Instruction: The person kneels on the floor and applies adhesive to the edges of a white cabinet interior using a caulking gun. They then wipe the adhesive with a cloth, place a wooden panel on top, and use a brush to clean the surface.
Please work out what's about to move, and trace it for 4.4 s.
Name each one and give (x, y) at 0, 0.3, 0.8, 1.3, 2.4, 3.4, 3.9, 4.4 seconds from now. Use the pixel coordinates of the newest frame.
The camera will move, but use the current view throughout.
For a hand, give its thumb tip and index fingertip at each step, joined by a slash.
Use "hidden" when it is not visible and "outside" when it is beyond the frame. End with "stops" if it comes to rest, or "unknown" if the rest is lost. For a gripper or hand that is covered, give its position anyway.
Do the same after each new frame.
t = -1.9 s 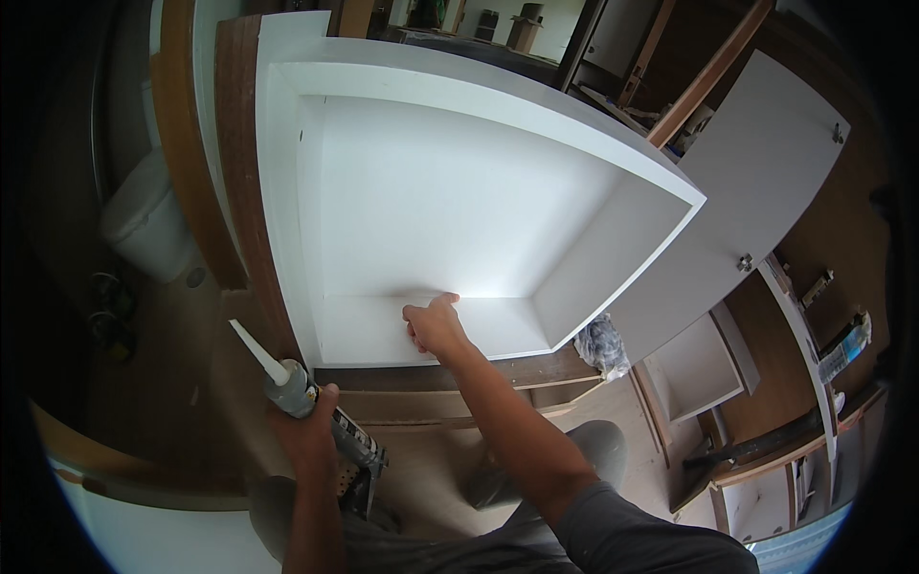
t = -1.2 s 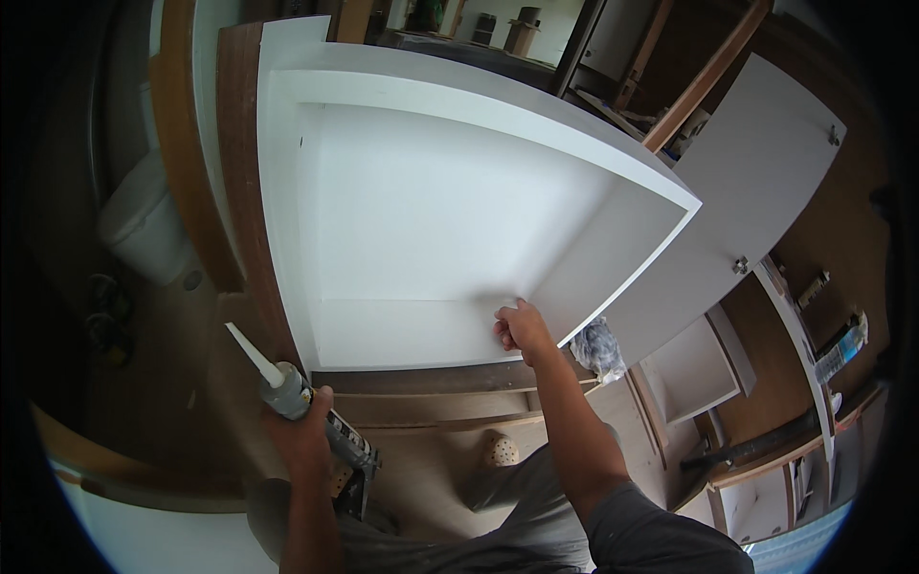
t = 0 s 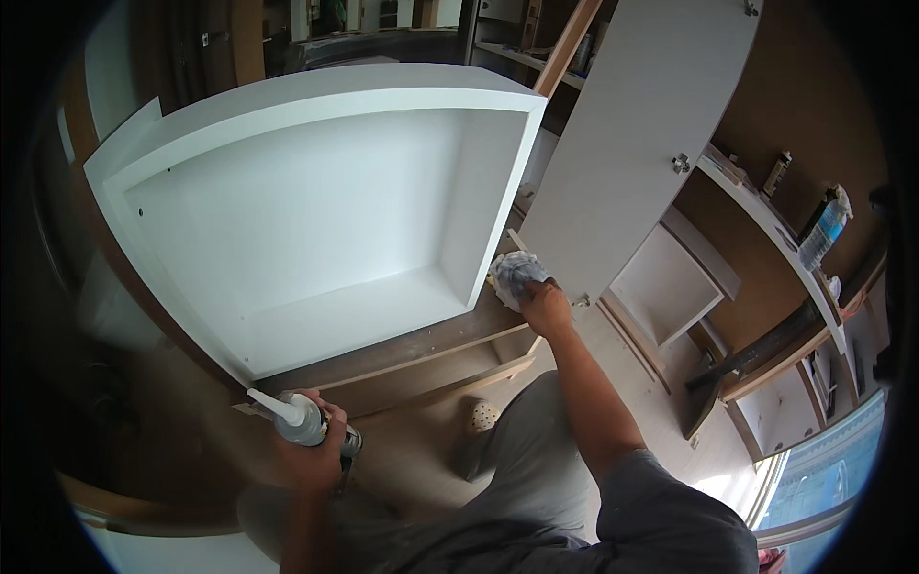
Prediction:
grey caulking gun with adhesive tube: (327, 433) (373, 432) (321, 442) (347, 428) (352, 426) (350, 428) (355, 427) (344, 434)
left hand: (332, 414)/(306, 395) (384, 415)/(359, 393) (217, 465)/(188, 395) (186, 425)/(197, 403) (200, 406)/(210, 403) (277, 406)/(256, 397) (354, 402)/(316, 404) (353, 412)/(340, 400)
right hand: (527, 297)/(527, 283) (525, 297)/(526, 296) (519, 300)/(518, 289) (507, 495)/(414, 480) (450, 469)/(464, 485) (483, 444)/(482, 467) (431, 449)/(440, 422) (307, 445)/(294, 420)

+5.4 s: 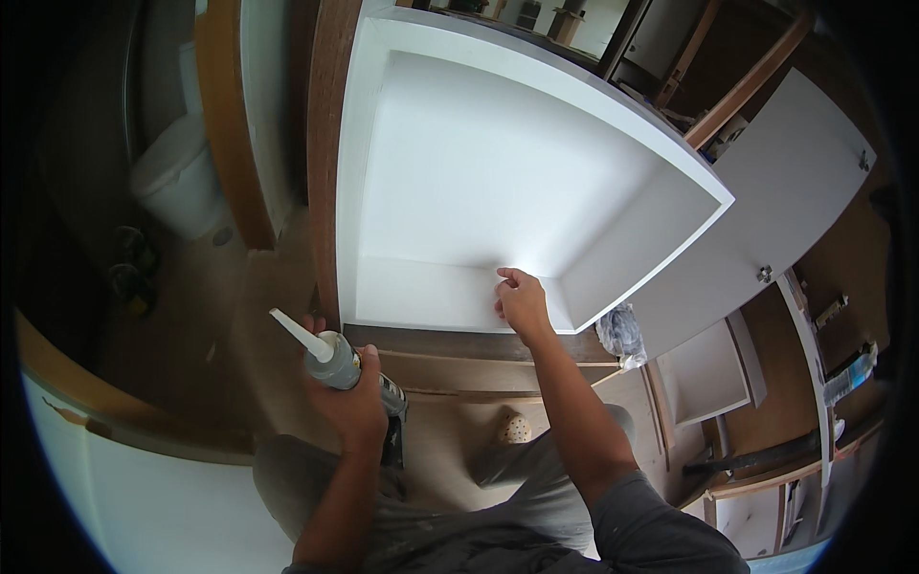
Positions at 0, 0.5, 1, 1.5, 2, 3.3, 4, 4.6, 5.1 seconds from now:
grey caulking gun with adhesive tube: (369, 385) (368, 382) (370, 385) (373, 383) (374, 384) (504, 413) (481, 403) (484, 404) (476, 389)
left hand: (368, 351)/(313, 324) (374, 353)/(324, 323) (372, 354)/(324, 326) (373, 353)/(320, 325) (366, 349)/(315, 317) (468, 385)/(419, 313) (475, 380)/(451, 344) (484, 385)/(455, 351) (492, 354)/(460, 335)
right hand: (500, 288)/(499, 274) (487, 285)/(491, 279) (450, 285)/(485, 276) (420, 283)/(468, 269) (398, 289)/(428, 266) (532, 478)/(504, 450) (536, 487)/(522, 500) (543, 481)/(533, 498) (506, 469)/(502, 460)

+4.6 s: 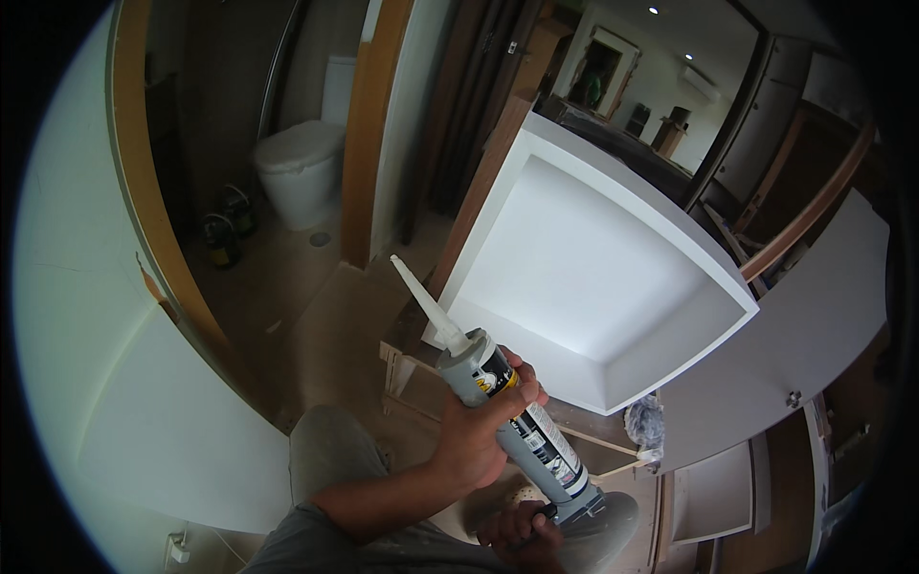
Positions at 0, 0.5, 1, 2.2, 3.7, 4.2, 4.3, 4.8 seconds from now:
grey caulking gun with adhesive tube: (517, 423) (515, 409) (522, 420) (423, 352) (420, 354) (418, 353) (415, 355) (507, 423)
left hand: (528, 390)/(515, 360) (536, 386)/(517, 364) (548, 427)/(535, 404) (444, 334)/(420, 297) (438, 336)/(419, 300) (420, 317)/(398, 283) (397, 310)/(384, 280) (479, 361)/(486, 339)
right hand: (537, 519)/(522, 534) (508, 503)/(506, 498) (565, 404)/(591, 370) (510, 344)/(526, 332) (453, 319)/(456, 309) (544, 422)/(525, 403) (514, 470)/(492, 450) (549, 553)/(508, 519)

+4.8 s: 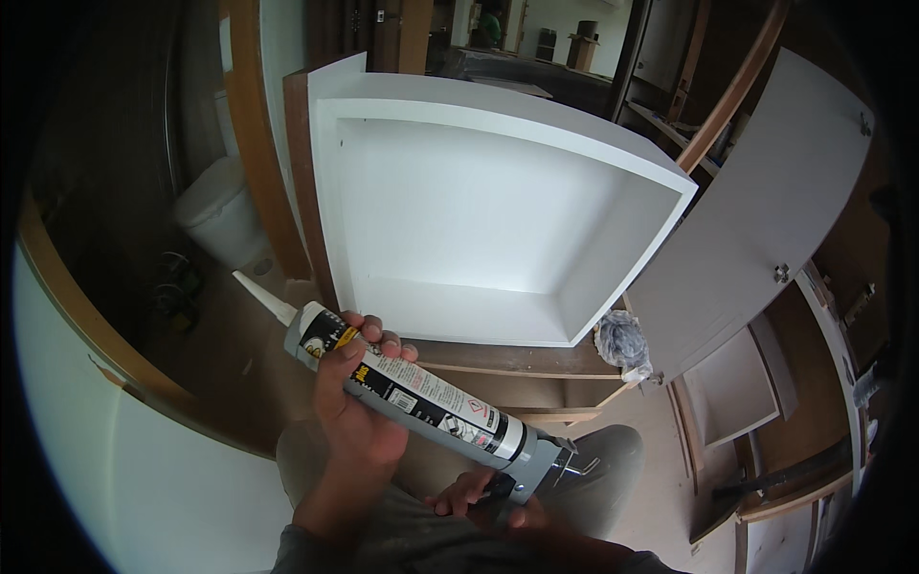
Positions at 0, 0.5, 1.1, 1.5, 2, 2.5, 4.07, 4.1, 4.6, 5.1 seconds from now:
grey caulking gun with adhesive tube: (414, 397) (476, 398) (479, 392) (453, 373) (445, 379) (425, 355) (331, 343) stops
left hand: (351, 345)/(356, 320) (464, 366)/(442, 336) (459, 363)/(438, 334) (483, 376)/(460, 357) (467, 378)/(442, 361) (442, 360)/(417, 340) (335, 315)/(304, 286) stops
right hand: (522, 521)/(468, 492) (544, 497)/(522, 510) (540, 483)/(509, 492) (529, 455)/(537, 419) (480, 355)/(483, 320) (473, 334)/(464, 298) (407, 298)/(381, 277) (408, 298)/(382, 277) (435, 300)/(400, 279) (467, 300)/(429, 281)

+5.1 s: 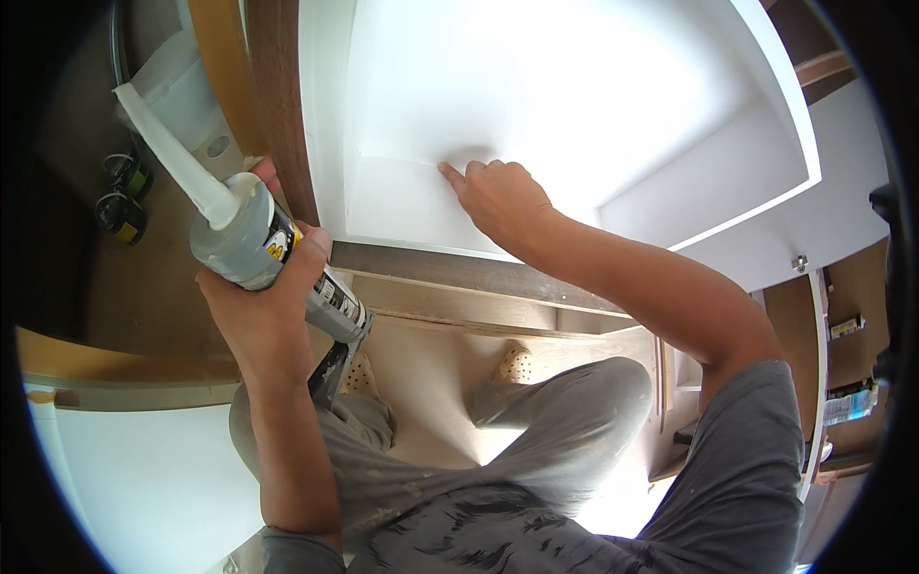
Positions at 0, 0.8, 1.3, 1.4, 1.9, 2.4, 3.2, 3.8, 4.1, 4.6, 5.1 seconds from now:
grey caulking gun with adhesive tube: (310, 284) (312, 288) (314, 288) (314, 288) (291, 312) (356, 349) (511, 404) (558, 411) (607, 369) (670, 426) (562, 419)
crumpled grey-white cloth: (656, 270) (656, 270) (656, 270) (656, 270) (652, 273) (636, 265) (640, 267) stops
left hand: (316, 233)/(260, 176) (319, 237)/(263, 175) (316, 236)/(271, 167) (314, 235)/(269, 167) (291, 305)/(232, 182) (456, 424)/(394, 245) (498, 382)/(501, 305) (607, 412)/(616, 346) (822, 410)/(794, 293) (482, 323)/(492, 342) (353, 377)/(354, 357)
right hand: (493, 196)/(442, 164) (452, 193)/(401, 159) (563, 224)/(510, 180) (573, 227)/(524, 182) (659, 299)/(669, 270) (641, 287)/(643, 284) (636, 289)/(642, 292) (653, 290)/(659, 303) (649, 493)/(725, 383) (623, 434)/(633, 429) (530, 430)/(541, 428)

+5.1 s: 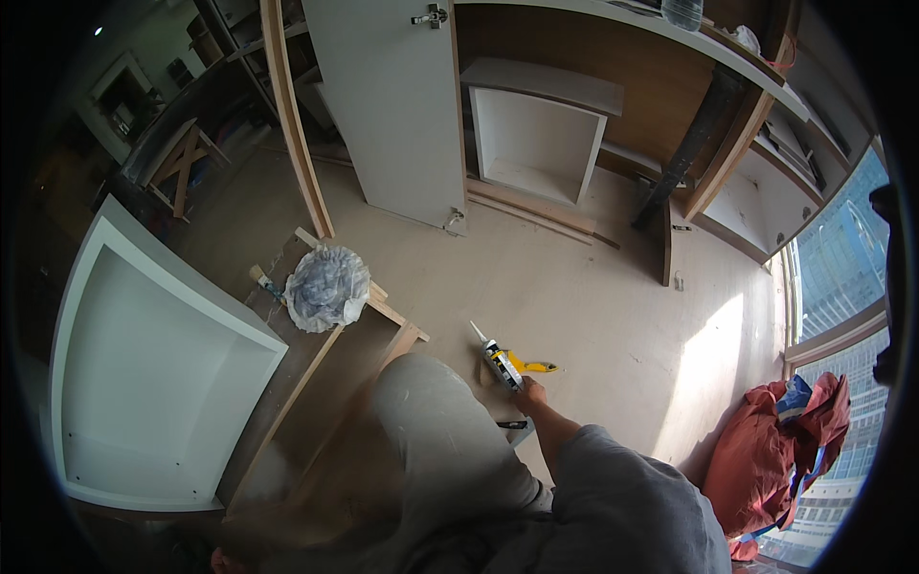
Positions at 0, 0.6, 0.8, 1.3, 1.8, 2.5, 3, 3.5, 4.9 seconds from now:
grey caulking gun with adhesive tube: (505, 372) (476, 432) hidden hidden hidden hidden hidden hidden hidden
crumpled grey-white cloth: (327, 287) (332, 286) (325, 288) (276, 472) (287, 514) (279, 532) (292, 524) (303, 511) (314, 500)
left hand: (221, 556)/(225, 547) (277, 523)/(282, 512) (293, 524)/(301, 511) (310, 477)/(313, 461) (288, 511)/(276, 490) (251, 530)/(246, 516) (274, 517)/(275, 497) (285, 491)/(280, 486) (325, 507)/(268, 484)
right hand: (508, 399)/(519, 382) (362, 257)/(368, 251) (352, 232)/(355, 235) (240, 422)/(238, 426) (285, 469)/(261, 461) (319, 525)/(313, 528) (293, 501)/(276, 489) (294, 516)/(277, 478) (308, 479)/(290, 473)

